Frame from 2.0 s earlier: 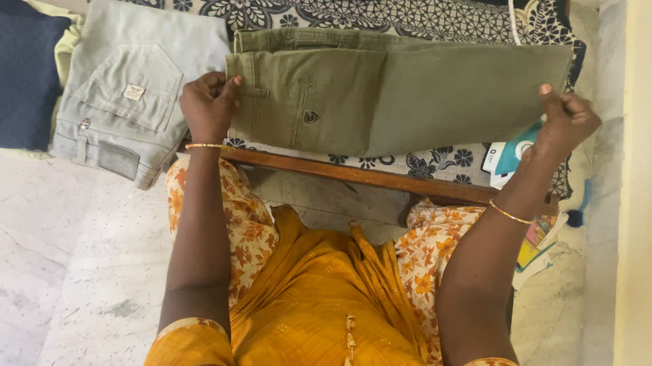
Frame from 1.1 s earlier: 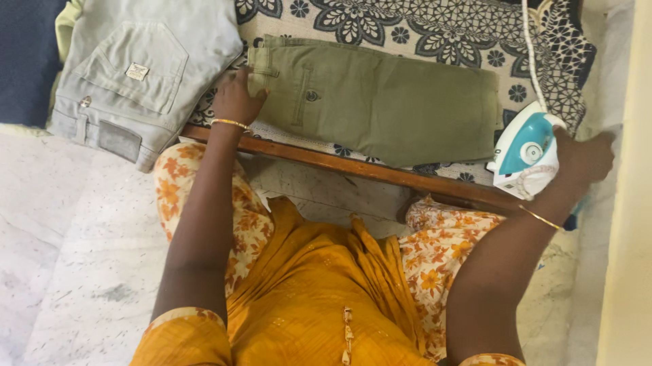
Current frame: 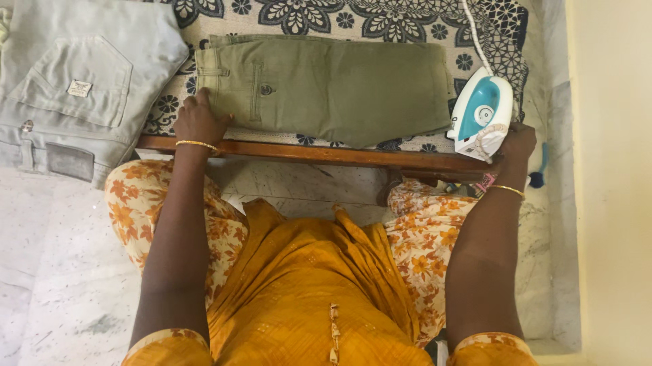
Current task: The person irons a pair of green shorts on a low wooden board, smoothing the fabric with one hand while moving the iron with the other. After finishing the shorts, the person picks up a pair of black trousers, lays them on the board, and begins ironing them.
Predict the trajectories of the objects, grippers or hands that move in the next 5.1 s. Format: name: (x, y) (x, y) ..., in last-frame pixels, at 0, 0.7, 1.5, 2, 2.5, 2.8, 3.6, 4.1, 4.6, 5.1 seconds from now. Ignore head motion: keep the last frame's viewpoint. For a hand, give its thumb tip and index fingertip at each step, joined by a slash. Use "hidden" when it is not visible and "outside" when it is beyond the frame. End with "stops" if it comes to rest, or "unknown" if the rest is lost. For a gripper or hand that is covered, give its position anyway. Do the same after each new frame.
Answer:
white and teal iron: (482, 115) (481, 113) (288, 102) (303, 90) (318, 73) (337, 110) (364, 94) (360, 90) (422, 89) (416, 94)
left hand: (232, 117)/(205, 92) (237, 116)/(207, 92) (240, 129)/(209, 91) (234, 128)/(203, 88) (226, 127)/(225, 93) (253, 136)/(217, 95) (254, 137)/(251, 96) (258, 137)/(252, 97) stops
right hand: (506, 121)/(508, 122) (489, 105)/(523, 99) (289, 99)/(304, 75) (306, 86)/(320, 64) (322, 64)/(337, 45) (342, 109)/(353, 88) (368, 106)/(379, 88) (374, 92)/(382, 73) (429, 85)/(448, 69) (423, 98)/(453, 66)

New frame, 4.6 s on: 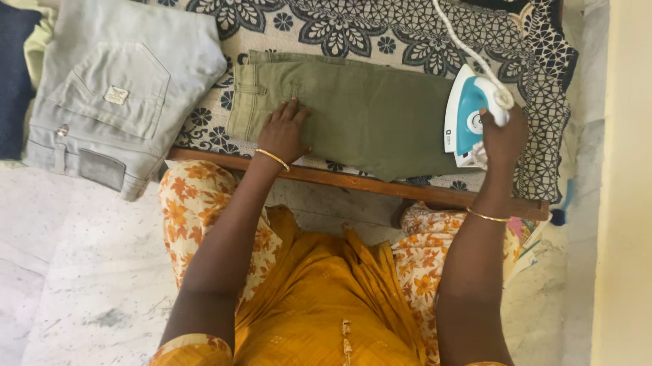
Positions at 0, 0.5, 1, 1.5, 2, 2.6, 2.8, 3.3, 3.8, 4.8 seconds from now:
white and teal iron: (473, 117) (465, 121) (394, 122) (390, 120) (379, 94) (364, 89) (359, 101) (350, 86) (407, 114) (452, 125)
left hand: (309, 150)/(308, 110) (307, 148)/(306, 109) (308, 148)/(300, 100) (308, 149)/(300, 103) (308, 150)/(302, 106) (306, 148)/(278, 93) (305, 148)/(279, 95) (304, 145)/(285, 98) (305, 148)/(299, 106) (308, 144)/(301, 106)
right hand: (481, 115)/(502, 101) (473, 126)/(507, 99) (400, 123)/(423, 88) (399, 124)/(419, 90) (384, 93)/(412, 64) (368, 82)/(399, 57) (365, 98)/(395, 68) (353, 81)/(381, 55) (415, 113)/(450, 86) (459, 132)/(495, 107)

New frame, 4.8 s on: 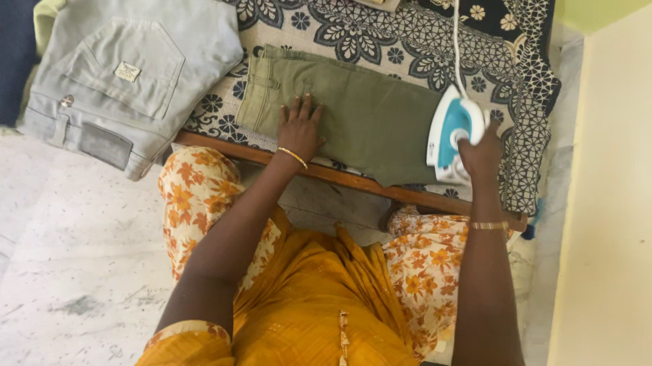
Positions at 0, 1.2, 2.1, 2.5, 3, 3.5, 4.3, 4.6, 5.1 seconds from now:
white and teal iron: (455, 134) (460, 134) (415, 136) (406, 113) (390, 100) (389, 105) (388, 105) (389, 104) (361, 118)
left hand: (323, 141)/(320, 104) (323, 132)/(327, 111) (312, 148)/(303, 106) (309, 145)/(309, 105) (292, 136)/(261, 94) (290, 137)/(262, 97) (288, 137)/(261, 97) stops
right hand: (462, 141)/(495, 121) (467, 133)/(494, 120) (421, 136)/(447, 123) (414, 111)/(429, 98) (397, 100)/(420, 78) (394, 108)/(414, 92) (395, 102)/(417, 84) (397, 99)/(427, 80) (372, 107)/(384, 93)

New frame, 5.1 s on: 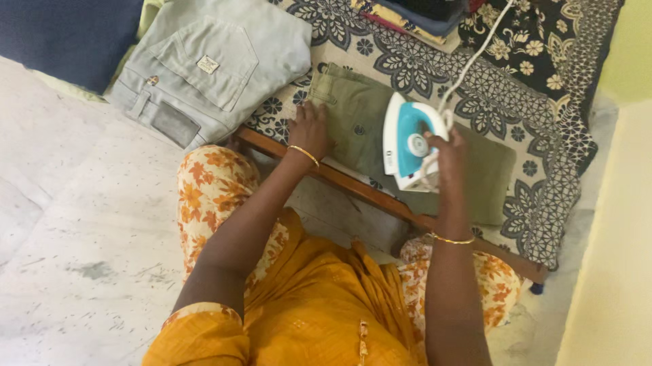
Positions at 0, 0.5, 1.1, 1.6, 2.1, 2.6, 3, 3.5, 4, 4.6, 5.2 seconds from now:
white and teal iron: (414, 142) (378, 100) (398, 136) (411, 156) (420, 143) (430, 140) (454, 176) (459, 183) (429, 173) (450, 162) (440, 164)
left hand: (334, 145)/(321, 103) (335, 139)/(325, 102) (331, 140)/(323, 103) (333, 143)/(323, 102) (333, 142)/(325, 101) (353, 157)/(354, 118) (354, 158)/(352, 115) (364, 152)/(357, 116) (361, 157)/(364, 123) (365, 163)/(370, 129) (365, 164)/(372, 130)
right hand: (429, 134)/(441, 124) (386, 95)/(406, 77) (408, 138)/(423, 125) (419, 158)/(434, 144) (426, 145)/(440, 136) (436, 142)/(457, 132) (464, 184)/(483, 164) (466, 179)/(488, 175) (436, 172)/(455, 161) (457, 171)/(486, 154) (448, 173)/(476, 155)

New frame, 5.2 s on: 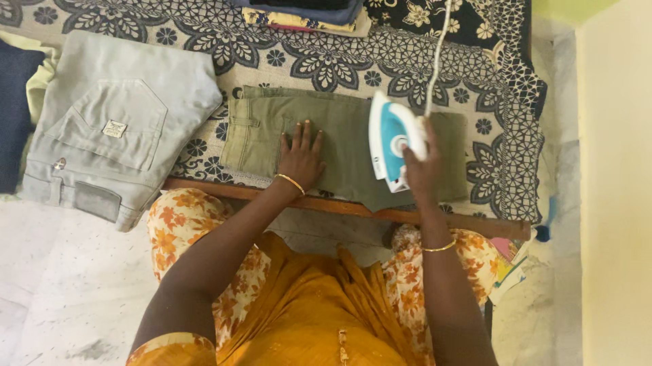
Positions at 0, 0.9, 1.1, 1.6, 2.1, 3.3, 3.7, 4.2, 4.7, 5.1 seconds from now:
olive green shorts: (344, 144) (344, 144) (344, 144) (344, 144) (344, 141) (361, 146) (384, 153) (383, 147) (334, 126) (90, 119)
white and teal iron: (395, 140) (475, 158) (491, 171) (493, 171) (500, 177) stops
left hand: (324, 165)/(319, 131) (323, 163)/(322, 128) (300, 149)/(274, 105) (264, 133)/(215, 105) (251, 123)/(228, 115) (300, 88)/(298, 57) (410, 132)/(404, 101) (349, 155)/(334, 150) (305, 104)/(319, 103) (106, 144)/(103, 136)
right hand: (404, 147)/(426, 120) (485, 160)/(519, 143) (500, 167)/(535, 152) (522, 169)/(539, 161) (567, 173)/(579, 151) (433, 150)/(441, 136) (429, 144)/(432, 136) (423, 159)/(438, 155) (407, 140)/(416, 130) (397, 142)/(404, 130)

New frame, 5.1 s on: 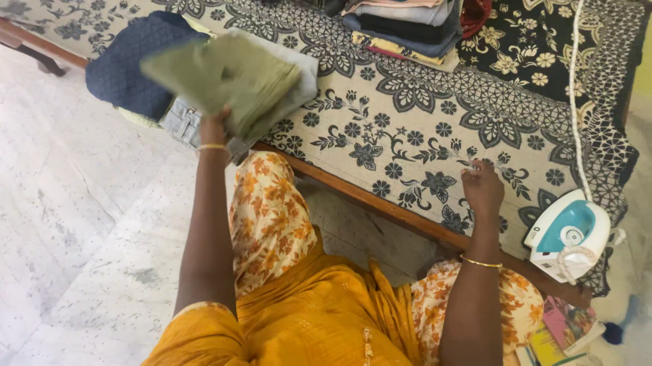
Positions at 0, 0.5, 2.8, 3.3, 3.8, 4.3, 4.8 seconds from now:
black trousers: hidden hidden hidden outside (387, 48) (382, 182) (391, 190)
left hand: (228, 104)/(227, 98) (229, 125)/(221, 123) unknown
right hand: (464, 172)/(474, 164) (454, 174)/(464, 162) (415, 189)/(423, 176) (417, 192)/(427, 178) (419, 198)/(427, 185) (487, 197)/(479, 196) (333, 180)/(370, 153)

